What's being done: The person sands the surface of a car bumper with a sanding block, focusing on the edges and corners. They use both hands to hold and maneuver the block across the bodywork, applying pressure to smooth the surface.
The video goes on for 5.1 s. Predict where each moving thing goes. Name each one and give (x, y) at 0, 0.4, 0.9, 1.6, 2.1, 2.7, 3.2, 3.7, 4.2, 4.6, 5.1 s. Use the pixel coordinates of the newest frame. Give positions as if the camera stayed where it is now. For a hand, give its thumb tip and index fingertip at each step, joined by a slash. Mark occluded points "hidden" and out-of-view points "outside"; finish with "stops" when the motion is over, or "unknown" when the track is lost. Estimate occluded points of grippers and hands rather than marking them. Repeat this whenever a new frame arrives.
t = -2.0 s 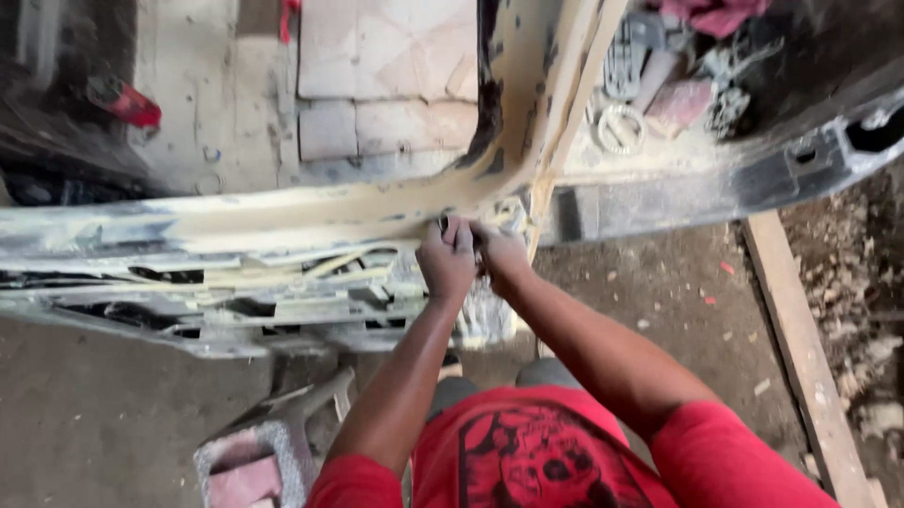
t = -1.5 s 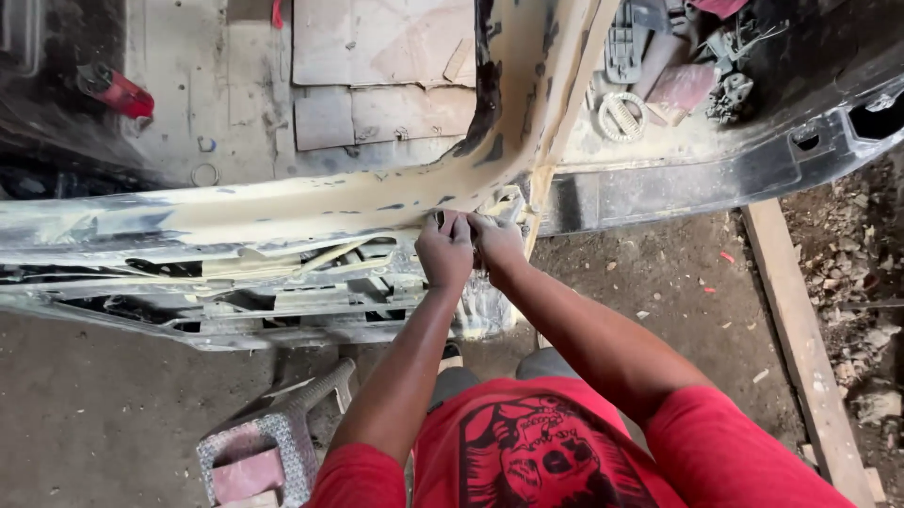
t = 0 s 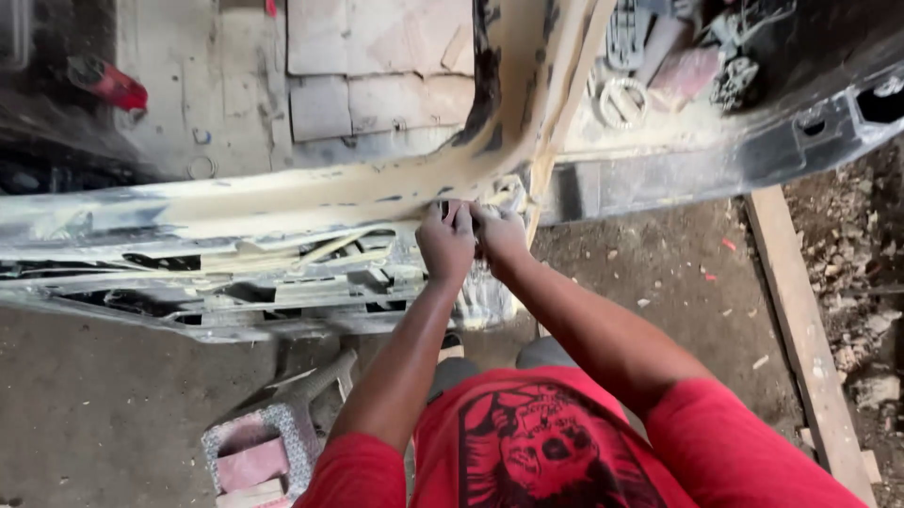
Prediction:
folded reddish sandpaper: (453, 210) (450, 203) (451, 202) (452, 209) (453, 207) (375, 173) (332, 174) (350, 152) (324, 174) (321, 178) (314, 179)
dusty beige rag: (482, 247) (477, 235) (479, 239) (481, 245) (478, 239) (528, 163) (376, 222) (357, 192) (383, 188) (471, 175) (483, 162)
left hand: (465, 206)/(453, 211) (459, 199)/(454, 205) (459, 197)/(454, 197) (460, 204)/(455, 207) (462, 202)/(460, 202) (395, 169)/(381, 177) (352, 170)/(336, 187) (344, 166)/(332, 139) (324, 196)/(312, 167) (321, 198)/(310, 188) (314, 197)/(304, 192)
right hand: (471, 205)/(462, 209) (472, 200)/(469, 203) (472, 195)/(468, 208) (471, 203)/(464, 213) (471, 202)/(464, 203) (529, 166)/(540, 139) (385, 221)/(374, 207) (357, 217)/(355, 200) (390, 194)/(374, 174) (498, 187)/(449, 165) (499, 136)/(505, 139)

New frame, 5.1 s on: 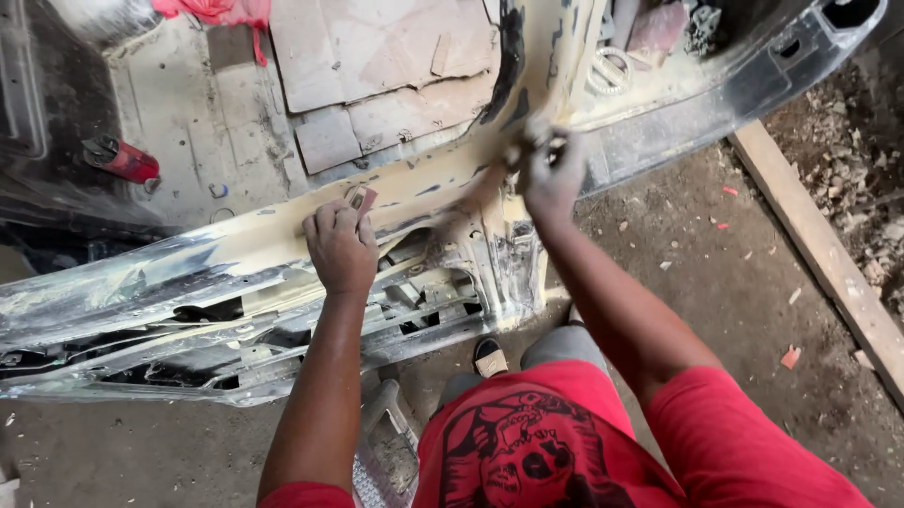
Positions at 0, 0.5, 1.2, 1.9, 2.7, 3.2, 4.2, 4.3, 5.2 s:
folded reddish sandpaper: (363, 202) (461, 212) (537, 200) (513, 199) (518, 192) (518, 193) (518, 188) (518, 201) (510, 198)
dusty beige rag: (520, 155) (528, 188) (546, 185) (536, 206) (543, 206) (544, 207) (543, 197) (541, 197) (536, 210)
left hand: (365, 219)/(356, 216) (459, 216)/(448, 197) (542, 232)/(511, 203) (515, 206)/(512, 195) (512, 195)/(516, 188) (511, 193)/(514, 186) (514, 191)/(517, 184) (511, 202)/(513, 194) (507, 199)/(501, 200)
right hand: (532, 127)/(536, 130) (539, 188)/(530, 185) (549, 181)/(544, 189) (525, 190)/(524, 179) (532, 173)/(531, 178) stops

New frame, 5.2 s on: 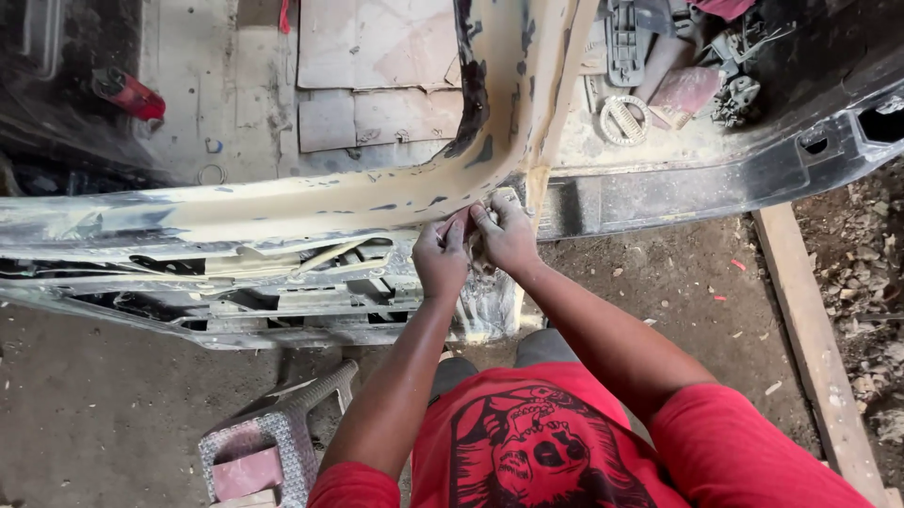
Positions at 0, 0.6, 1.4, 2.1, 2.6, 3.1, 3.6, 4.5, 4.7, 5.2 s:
folded reddish sandpaper: (459, 222) (465, 216) (475, 214) (465, 219) (466, 222) (477, 215) (475, 219) (504, 205) (536, 192) (541, 190)
dusty beige rag: (482, 240) (485, 248) (496, 235) (489, 219) (486, 224) (499, 219) (496, 221) (528, 241) (558, 236) (561, 200)
left hand: (457, 222)/(453, 221) (463, 217)/(460, 215) (475, 221)/(481, 214) (462, 218)/(477, 213) (465, 224)/(477, 219) (475, 219)/(479, 210) (474, 222)/(481, 211) (495, 211)/(498, 207) (517, 198)/(521, 197) (515, 186)/(529, 181)
right hand: (479, 205)/(480, 212) (484, 201)/(478, 213) (490, 203)/(495, 204) (472, 212)/(475, 214) (474, 209)/(479, 210) (481, 202)/(486, 204) (482, 210)/(489, 210) (521, 204)/(522, 208) (550, 190)/(555, 196) (543, 184)/(539, 184)

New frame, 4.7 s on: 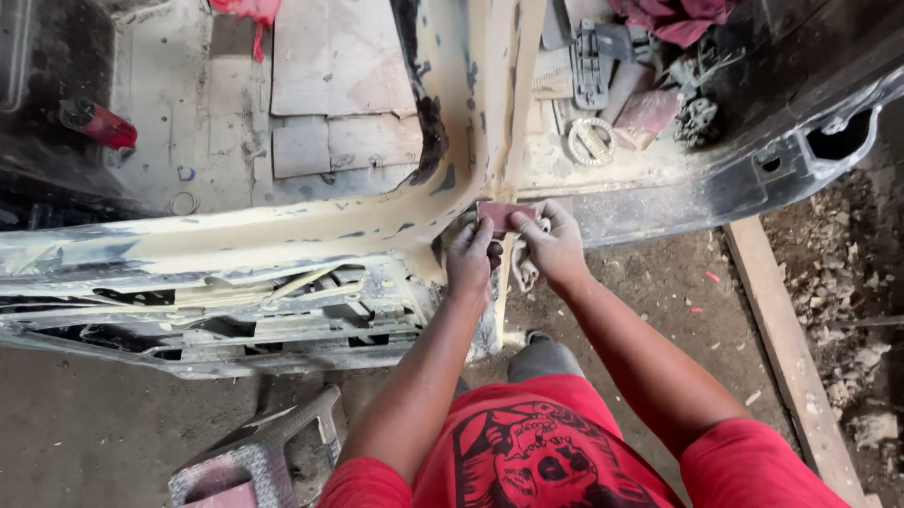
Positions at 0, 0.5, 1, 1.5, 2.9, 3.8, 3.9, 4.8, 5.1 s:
folded reddish sandpaper: (504, 216) (510, 214) (494, 190) (498, 204) (494, 198) (499, 208) stops
dusty beige rag: (525, 260) (529, 224) (506, 228) (510, 220) stops
left hand: (487, 221)/(491, 220) (485, 210)/(499, 204) (476, 204)/(489, 193) (475, 213)/(493, 208) (479, 208)/(491, 198) (480, 210)/(490, 202) (481, 207)/(487, 201) (483, 204)/(489, 193) (489, 203)/(498, 186)
right hand: (517, 214)/(522, 220) (510, 208)/(507, 208) (492, 204)/(493, 197) (491, 209)/(495, 208) (487, 211)/(494, 206) (491, 203)/(497, 200) (491, 203)/(498, 200) (492, 198)/(498, 194) (497, 192)/(501, 175)

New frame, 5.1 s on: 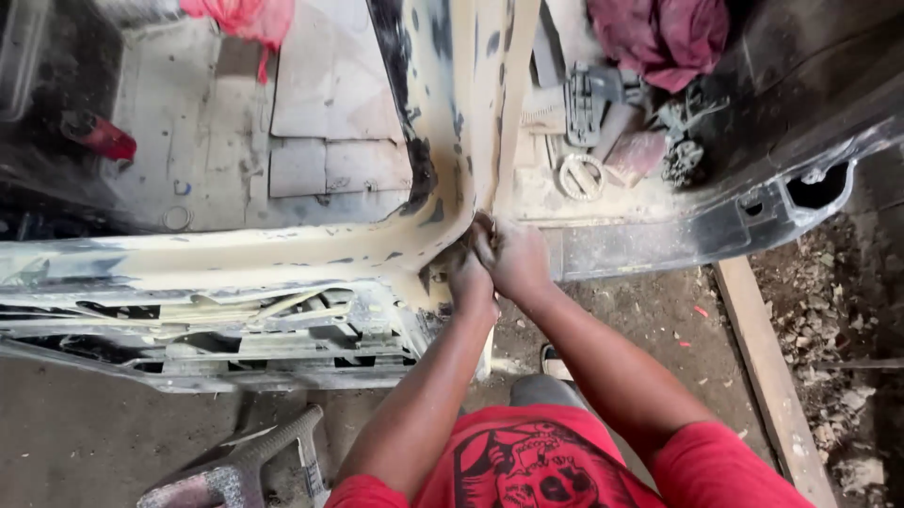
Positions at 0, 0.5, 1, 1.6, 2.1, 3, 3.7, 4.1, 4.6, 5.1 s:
folded reddish sandpaper: (482, 226) (494, 186) (494, 200) (496, 202) (507, 191) (508, 187) (510, 188) (513, 185) (497, 195) (511, 168)
dusty beige rag: (493, 243) (506, 205) (506, 215) (507, 216) (520, 213) (522, 210) (525, 210) (526, 208) (508, 212) (527, 189)
left hand: (470, 225)/(479, 209) (485, 204)/(502, 194) (484, 215)/(500, 200) (481, 220)/(500, 208) (490, 212)/(507, 202) (491, 207)/(514, 195) (491, 207)/(507, 192) (497, 206)/(508, 191) (488, 215)/(502, 202) (494, 195)/(509, 183)
right hand: (477, 216)/(481, 199) (486, 200)/(486, 192) (487, 200)/(490, 201) (492, 199)/(490, 201) (495, 199)/(496, 199) (498, 194)/(497, 198) (497, 193)/(494, 192) (494, 188)/(494, 181) (492, 200)/(493, 196) (500, 177)/(497, 175)

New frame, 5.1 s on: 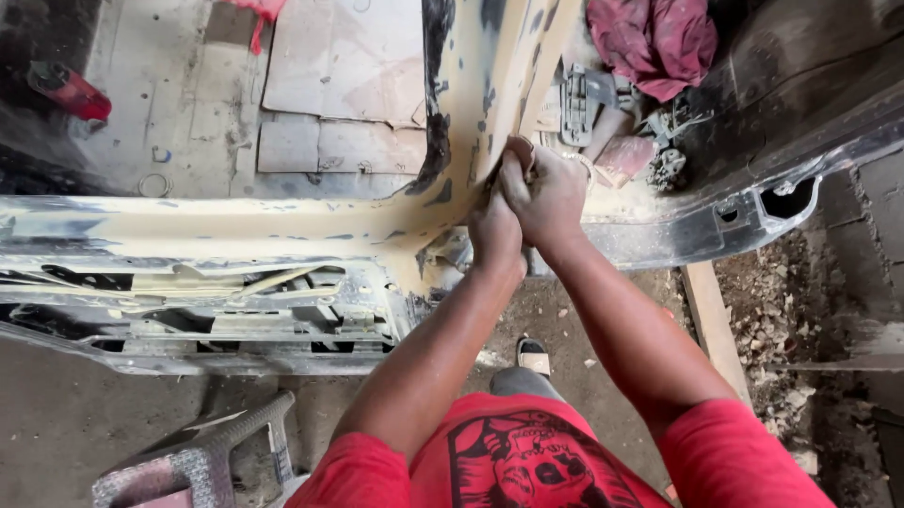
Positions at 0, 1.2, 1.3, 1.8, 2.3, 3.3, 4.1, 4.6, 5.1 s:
folded reddish sandpaper: (517, 151) (496, 190) (502, 186) (497, 201) (495, 195) (508, 185) (499, 202) (500, 197) (520, 188)
dusty beige rag: (531, 174) (507, 207) (514, 204) (510, 213) (508, 209) (532, 232) (531, 213) (538, 204) (553, 181)
left hand: (498, 177)/(513, 167) (484, 197)/(501, 187) (488, 197)/(503, 187) (490, 202)/(494, 190) (487, 205)/(497, 198) (503, 199)/(495, 200) (501, 221)/(487, 209) (488, 220)/(486, 208) (520, 208)/(512, 195)
right hand: (506, 159)/(502, 158) (493, 186)/(497, 199) (494, 178)/(500, 191) (496, 188)/(498, 185) (493, 196)/(497, 200) (516, 189)/(515, 180) (510, 193)/(508, 189) (517, 188)/(505, 180) (530, 180)/(515, 181)

